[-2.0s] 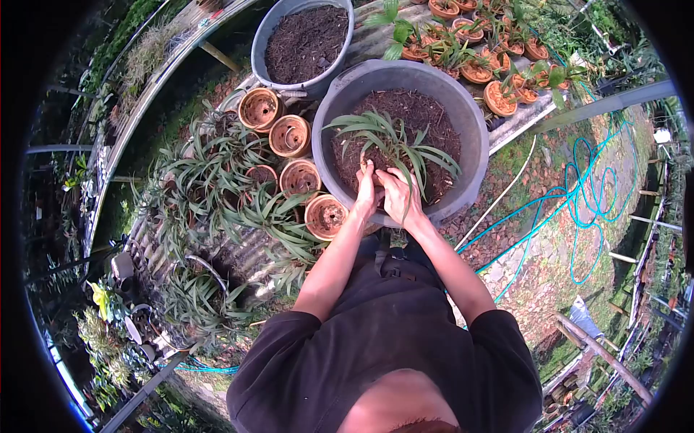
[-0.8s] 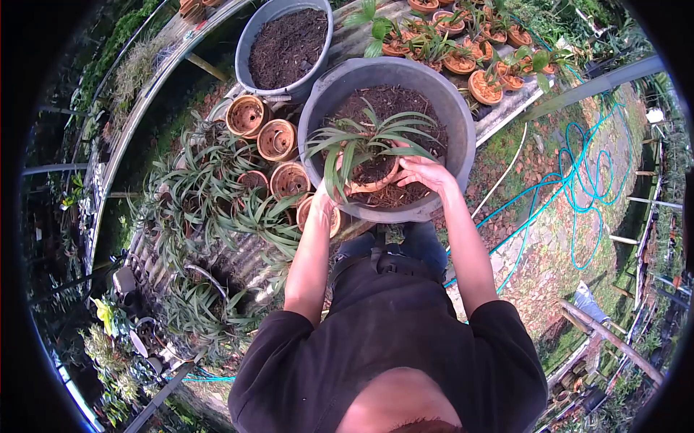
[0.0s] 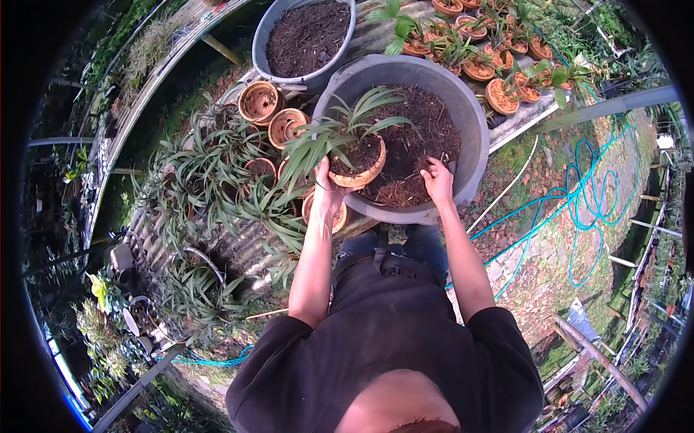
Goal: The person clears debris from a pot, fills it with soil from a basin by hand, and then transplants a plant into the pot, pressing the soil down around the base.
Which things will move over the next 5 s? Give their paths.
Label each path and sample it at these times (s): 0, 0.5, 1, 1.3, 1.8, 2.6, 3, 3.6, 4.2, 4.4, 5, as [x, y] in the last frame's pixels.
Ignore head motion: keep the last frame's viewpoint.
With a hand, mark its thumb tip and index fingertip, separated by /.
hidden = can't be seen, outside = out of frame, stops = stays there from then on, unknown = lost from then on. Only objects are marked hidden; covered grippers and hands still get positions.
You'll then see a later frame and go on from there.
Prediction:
terracotta pot with long-leaved plant: [355, 155] [356, 156] [360, 153] [361, 155] [365, 151] [367, 153] [362, 154] [366, 152] [376, 157] stops
left hand: [320, 154]/[341, 150] [322, 154]/[344, 147] [323, 152]/[342, 145] [327, 154]/[341, 147] [332, 153]/[344, 147] [333, 155]/[344, 149] [329, 160]/[338, 151] [332, 156]/[342, 148] [347, 157]/[360, 153] stops
right hand: [421, 172]/[425, 163] [415, 183]/[417, 183] [420, 179]/[419, 183] [415, 183]/[418, 180] [417, 186]/[419, 189] [426, 172]/[429, 162] [399, 196]/[409, 194] [408, 180]/[413, 171] [390, 171]/[385, 163] [385, 172]/[377, 162] [390, 174]/[392, 162]

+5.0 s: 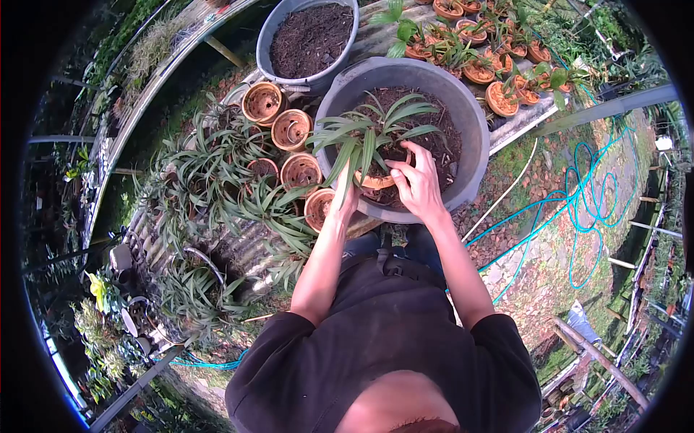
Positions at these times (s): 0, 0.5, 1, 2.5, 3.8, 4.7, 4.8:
terracotta pot with long-leaved plant: [378, 156] [380, 158] [380, 170] [382, 187] [393, 173] [404, 172] [403, 172]
left hand: [348, 156]/[361, 153] [359, 162]/[370, 152] [357, 175]/[367, 166] [344, 149]/[352, 142] [361, 160]/[372, 154] [374, 160]/[383, 149] [374, 159]/[381, 149]
right hand: [393, 172]/[395, 160] [384, 178]/[402, 144] [408, 165]/[409, 144] [405, 168]/[401, 151] [466, 169]/[471, 163] [427, 176]/[428, 167] [428, 173]/[429, 166]

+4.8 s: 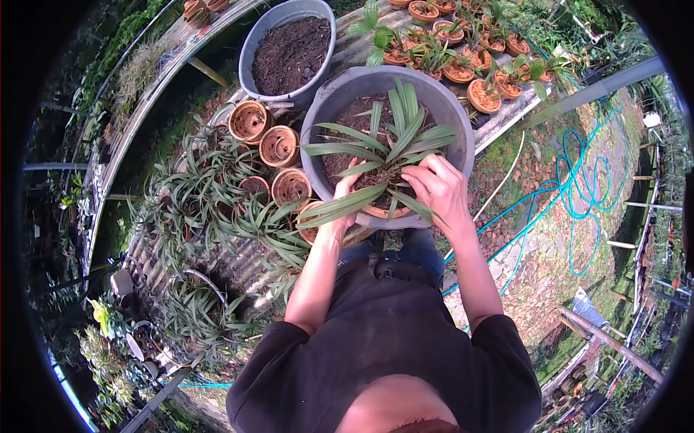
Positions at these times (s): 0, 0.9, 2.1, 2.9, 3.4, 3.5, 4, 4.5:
terracotta pot with long-leaved plant: [388, 179] [388, 182] [385, 176] [388, 175] [394, 180] [393, 182] [393, 179] [418, 186]
left hand: [358, 168]/[365, 158] [360, 169]/[369, 161] [353, 164]/[364, 158] [356, 161]/[367, 156] [363, 163]/[378, 160] [359, 167]/[373, 162] [359, 165]/[371, 158] [390, 165]/[403, 162]
right hand: [411, 177]/[411, 170] [414, 176]/[415, 169] [459, 178]/[456, 173] [505, 188]/[511, 185] [430, 182]/[429, 173] [426, 189]/[427, 179] [427, 184]/[430, 179] [453, 194]/[461, 186]

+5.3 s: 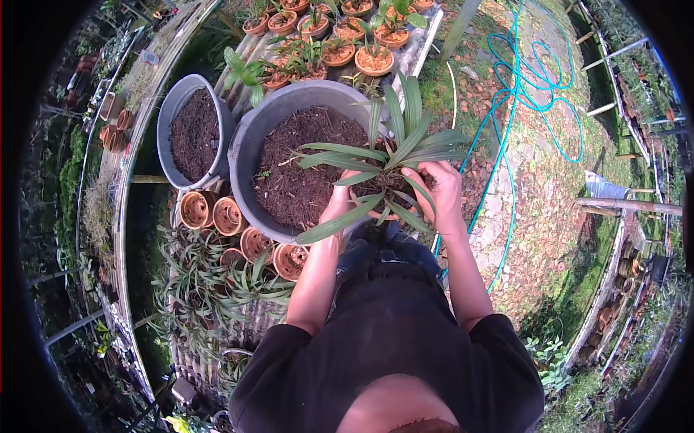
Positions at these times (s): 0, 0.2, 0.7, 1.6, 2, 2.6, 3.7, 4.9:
terracotta pot with long-leaved plant: [387, 181] [413, 177] [422, 182] [430, 187] [423, 183] [421, 180] [424, 184] [428, 186]
left hand: [359, 167]/[366, 154] [387, 163]/[389, 150] [390, 163]/[398, 156] [408, 164]/[414, 155] [394, 163]/[402, 154] [391, 159]/[404, 157] [399, 166]/[408, 156] [402, 168]/[413, 159]
right hand: [406, 173]/[415, 169] [440, 168]/[446, 166] [479, 187]/[482, 179] [458, 184]/[460, 178] [486, 175]/[485, 171] [460, 203]/[463, 190] [454, 197]/[462, 193] [464, 191]/[470, 181]

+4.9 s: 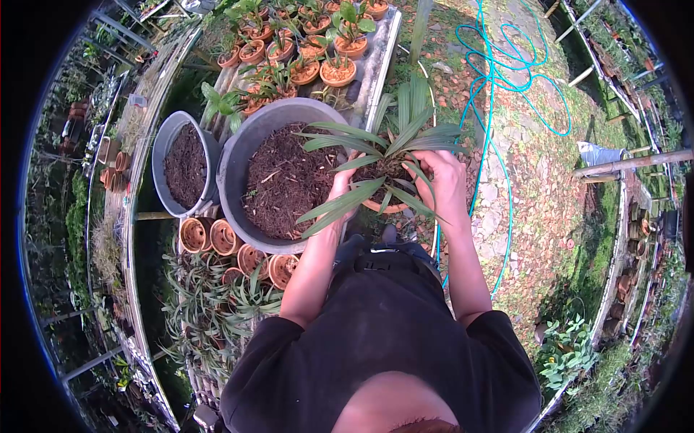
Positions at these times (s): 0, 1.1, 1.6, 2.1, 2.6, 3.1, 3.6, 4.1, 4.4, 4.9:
left hand: [356, 159]/[368, 150] [354, 160]/[362, 149] [343, 156]/[359, 154] [355, 159]/[370, 152] [354, 158]/[368, 153] [346, 161]/[357, 151] [356, 166]/[356, 150] [361, 177]/[347, 150] [360, 169]/[353, 150] [350, 169]/[353, 160]
right hand: [413, 166]/[416, 155] [416, 156]/[416, 152] [432, 165]/[429, 151] [407, 182]/[405, 172] [397, 177]/[401, 169] [454, 163]/[457, 160] [418, 186]/[419, 181] [419, 183]/[423, 182] [417, 184]/[435, 185] [412, 180]/[434, 187]

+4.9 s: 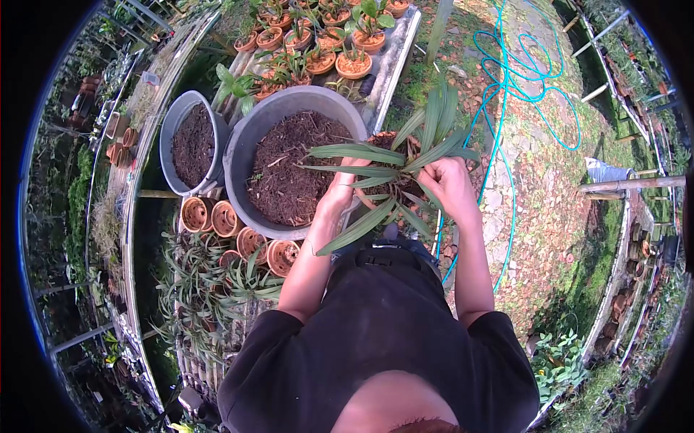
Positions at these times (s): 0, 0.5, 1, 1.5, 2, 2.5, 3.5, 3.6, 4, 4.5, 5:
terracotta pot with long-leaved plant: [391, 171] [389, 171] [387, 167] [387, 161] [389, 162] [387, 159] [384, 162] [381, 163] [379, 167] [393, 162] [391, 155]
left hand: [358, 157]/[362, 149] [357, 151]/[368, 146] [355, 152]/[367, 143] [356, 155]/[362, 144] [357, 152]/[364, 144] [345, 152]/[353, 147] [345, 155]/[357, 149] [342, 154]/[356, 147] [342, 148]/[353, 143] [348, 144]/[364, 143] [369, 159]/[356, 153]
right hand: [420, 172]/[441, 180] [435, 157]/[433, 159] [438, 171]/[440, 163] [425, 169]/[432, 163] [409, 164]/[410, 155] [404, 160]/[409, 150] [416, 154]/[414, 147] [432, 155]/[429, 149] [425, 163]/[423, 147] [429, 150]/[417, 145] [429, 146]/[405, 141]

